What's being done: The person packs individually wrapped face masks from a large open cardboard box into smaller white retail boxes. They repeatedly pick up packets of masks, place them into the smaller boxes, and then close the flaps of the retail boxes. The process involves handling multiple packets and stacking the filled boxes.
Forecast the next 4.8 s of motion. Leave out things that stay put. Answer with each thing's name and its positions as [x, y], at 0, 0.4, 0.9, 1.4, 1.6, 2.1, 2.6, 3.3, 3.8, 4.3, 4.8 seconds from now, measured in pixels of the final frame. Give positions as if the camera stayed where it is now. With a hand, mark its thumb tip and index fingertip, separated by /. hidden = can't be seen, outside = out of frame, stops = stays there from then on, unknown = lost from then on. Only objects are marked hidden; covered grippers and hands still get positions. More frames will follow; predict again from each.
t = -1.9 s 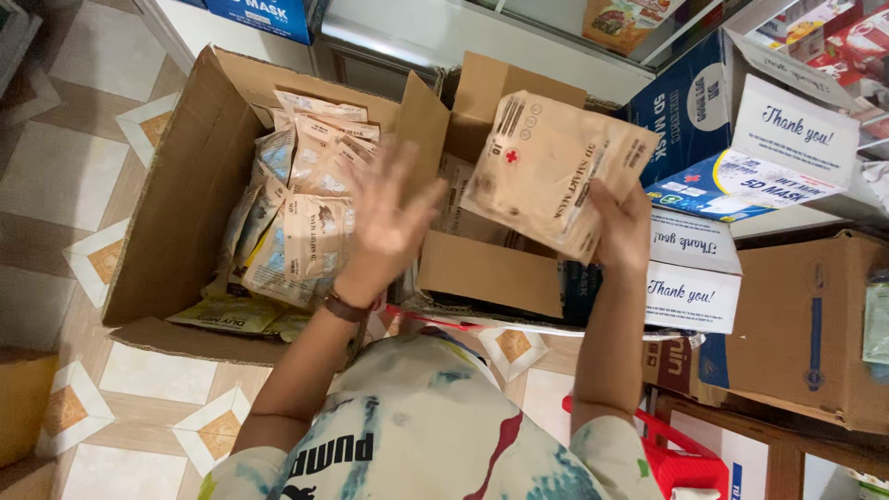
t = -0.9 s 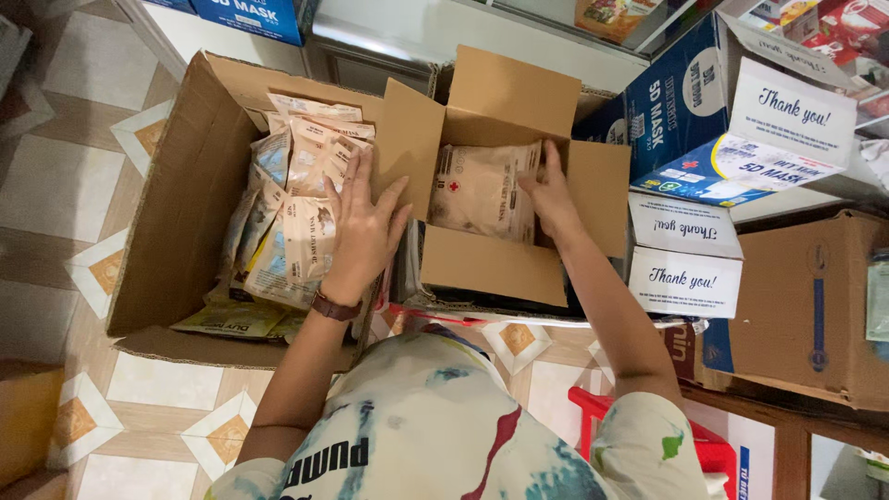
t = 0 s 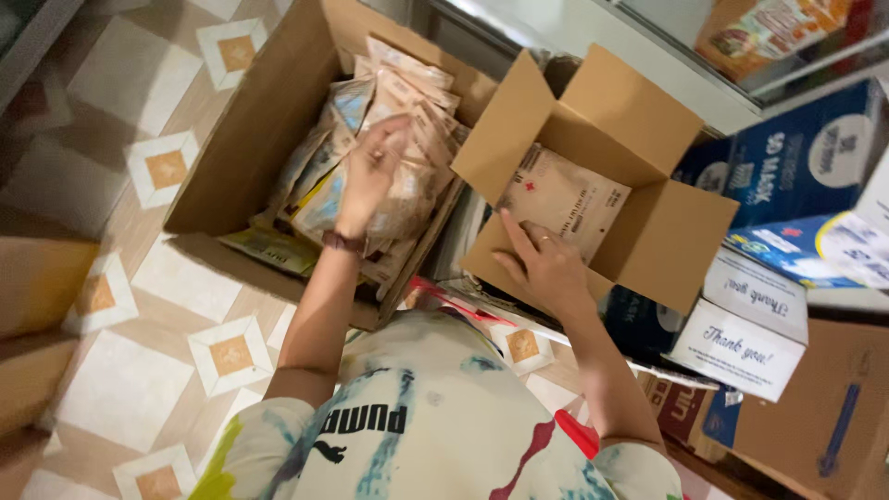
beige mask packet: [400, 201] [382, 196] [377, 199] [347, 183] [354, 212] [578, 246] [740, 300] [685, 234] [675, 106] [620, 145] [581, 188]
left hand: [407, 141]/[412, 124] [368, 193]/[337, 177] [378, 192]/[366, 183] [347, 167]/[346, 168] [357, 184]/[354, 184] [516, 204]/[526, 196] [572, 229]/[599, 205] [618, 155]/[631, 137] [595, 113]/[587, 71] [559, 169]/[550, 137] [502, 164]/[496, 125]
right hand: [497, 254]/[507, 210] [494, 253]/[500, 212] [495, 243]/[501, 212] [465, 249]/[461, 226] [410, 286]/[426, 234] [582, 263]/[579, 250] [778, 372]/[788, 348] [758, 273]/[732, 240] [734, 204]/[755, 176] [650, 190]/[670, 163] [623, 192]/[630, 171]

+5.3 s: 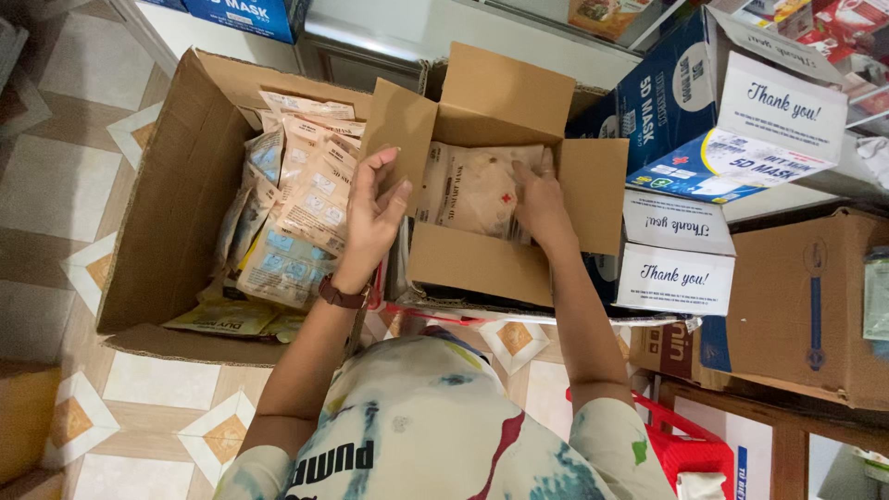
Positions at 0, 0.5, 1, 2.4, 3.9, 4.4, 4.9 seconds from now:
beige mask packet: [320, 194] [320, 194] [320, 194] [319, 178] [502, 180] [498, 179] [486, 182]
left hand: [406, 186]/[393, 154] [409, 189]/[402, 159] [270, 164]/[263, 155] [259, 208]/[251, 206] [421, 215]/[412, 181] stops
right hand: [524, 198]/[513, 160] [496, 213]/[494, 201] [433, 250]/[443, 215] [442, 236]/[436, 216] [539, 172]/[533, 164] [533, 170]/[531, 155] [513, 183]/[534, 141]

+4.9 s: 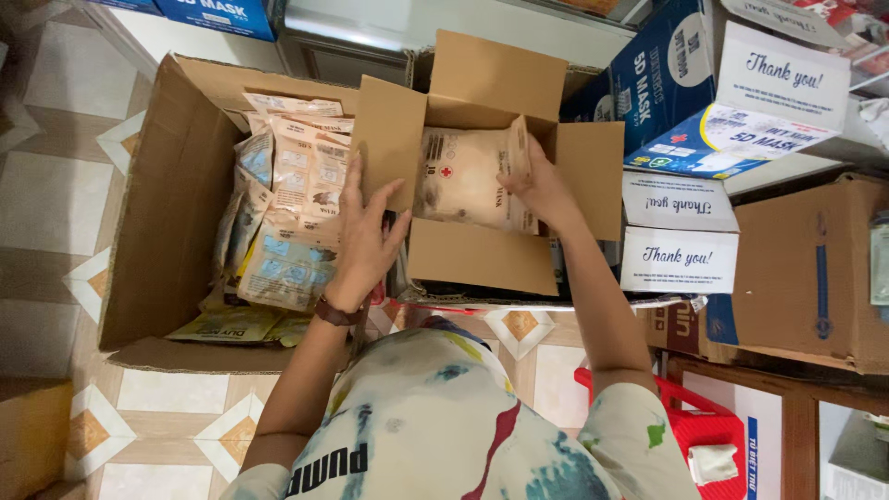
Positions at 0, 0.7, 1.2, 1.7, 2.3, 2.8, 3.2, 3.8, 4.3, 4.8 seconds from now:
beige mask packet: [308, 175] [308, 175] [308, 175] [314, 174] [233, 167] [278, 200] [459, 237] [501, 152] [491, 160] [477, 169]
left hand: [407, 214]/[395, 182] [400, 214]/[390, 184] [306, 188]/[296, 177] [335, 196]/[306, 179] [264, 204]/[247, 194] [281, 245]/[273, 257] [406, 237]/[402, 241] [459, 226]/[479, 206] [433, 243]/[421, 219] [430, 244]/[422, 218]
right hand: [502, 177]/[521, 132] [453, 220]/[448, 206] [428, 245]/[431, 199] [420, 240]/[427, 201] [420, 238]/[426, 204] [428, 246]/[429, 208] [498, 226]/[534, 179] [542, 180]/[573, 127] [528, 169]/[543, 125] [503, 174]/[513, 138]

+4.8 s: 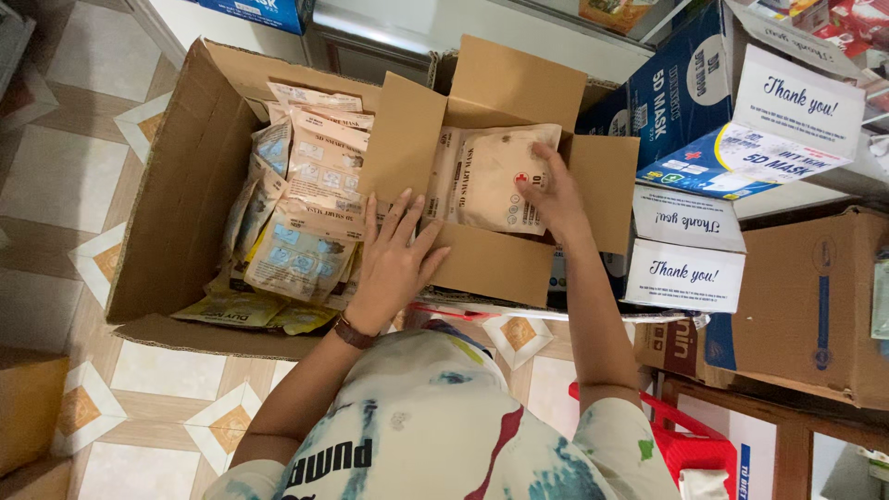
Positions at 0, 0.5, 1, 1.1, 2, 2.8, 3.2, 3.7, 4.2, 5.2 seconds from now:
beige mask packet: [326, 167] [326, 167] [326, 167] [326, 167] [337, 170] [299, 175] [399, 182] [556, 145] [507, 171] [496, 172]
left hand: [444, 250]/[437, 223] [446, 249]/[441, 222] [423, 240]/[419, 222] [388, 219]/[384, 212] [324, 192]/[293, 172] [247, 208]/[253, 205] [363, 228]/[355, 234] [421, 200]/[426, 174] [426, 228]/[420, 198] [398, 212]/[393, 183]
right hand: [518, 184]/[531, 149] [479, 213]/[469, 192] [448, 236]/[451, 204] [437, 238]/[441, 208] [429, 235]/[435, 209] [440, 236]/[439, 212] [498, 243]/[456, 206] [607, 175]/[616, 156] [545, 166]/[544, 155] [479, 233]/[482, 199]

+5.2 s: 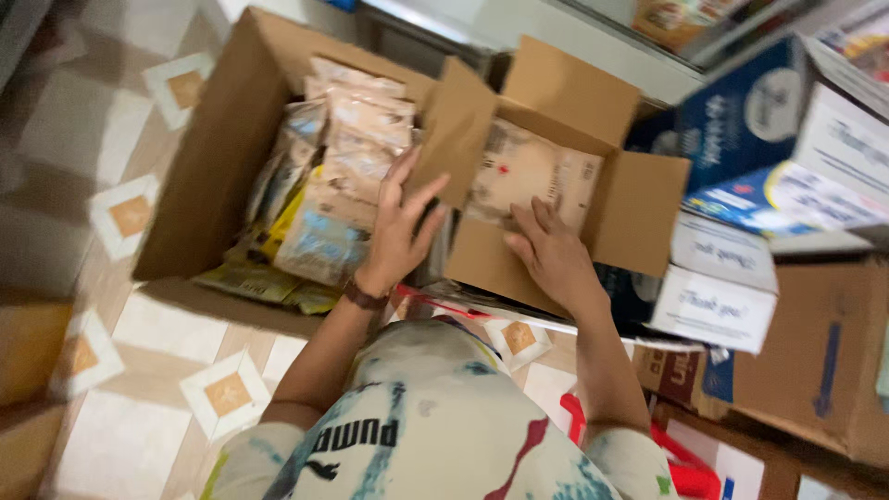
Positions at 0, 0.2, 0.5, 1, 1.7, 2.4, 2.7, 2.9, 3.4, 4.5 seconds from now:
beige mask packet: [356, 174] [356, 174] [356, 174] [355, 179] [281, 150] [456, 205] [526, 198] [556, 162] [545, 181] [543, 179]
left hand: [437, 208]/[437, 178] [342, 158]/[336, 137] [345, 177]/[326, 158] [365, 197]/[325, 168] [295, 177]/[287, 170] [433, 240]/[424, 248] [501, 236]/[517, 230] [479, 211]/[510, 203] [461, 218]/[480, 205] [357, 144]/[351, 128]
right hand: [513, 239]/[519, 206] [481, 260]/[489, 213] [472, 244]/[486, 211] [470, 244]/[482, 212] [475, 241]/[474, 224] [589, 222]/[540, 200] [579, 227]/[578, 209] [606, 194]/[608, 168] [590, 176]/[629, 143] [506, 237]/[521, 202]

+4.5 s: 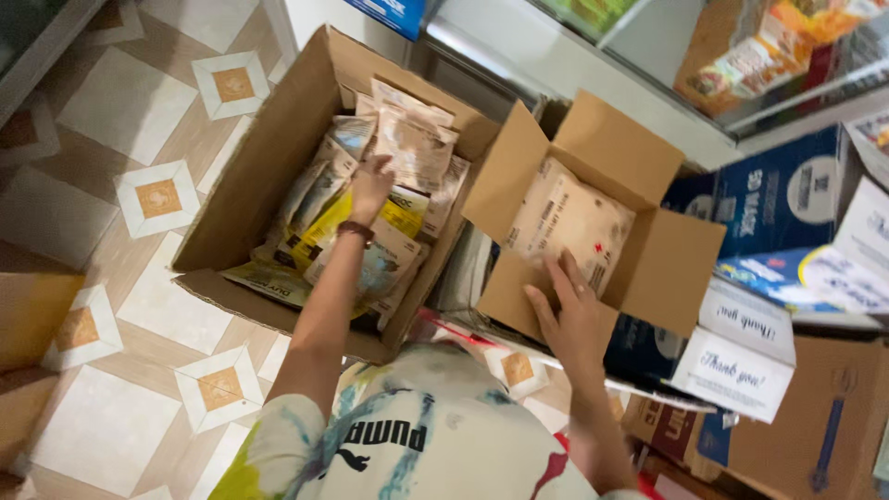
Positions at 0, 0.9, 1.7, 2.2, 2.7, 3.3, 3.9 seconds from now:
beige mask packet: [414, 149] [420, 164] [409, 247] [487, 285] [571, 308] [595, 247] [571, 249]
left hand: [393, 170]/[389, 153] [410, 167]/[390, 168] [364, 246]/[356, 215] [424, 271]/[447, 239] [490, 264]/[541, 290] [490, 297]/[512, 283] [493, 297]/[514, 289]
right hand: [532, 290]/[551, 258] [534, 288]/[548, 264] [459, 294]/[462, 258] [578, 293]/[554, 284] [607, 315]/[614, 295] [632, 266]/[642, 251] [605, 264]/[634, 232]

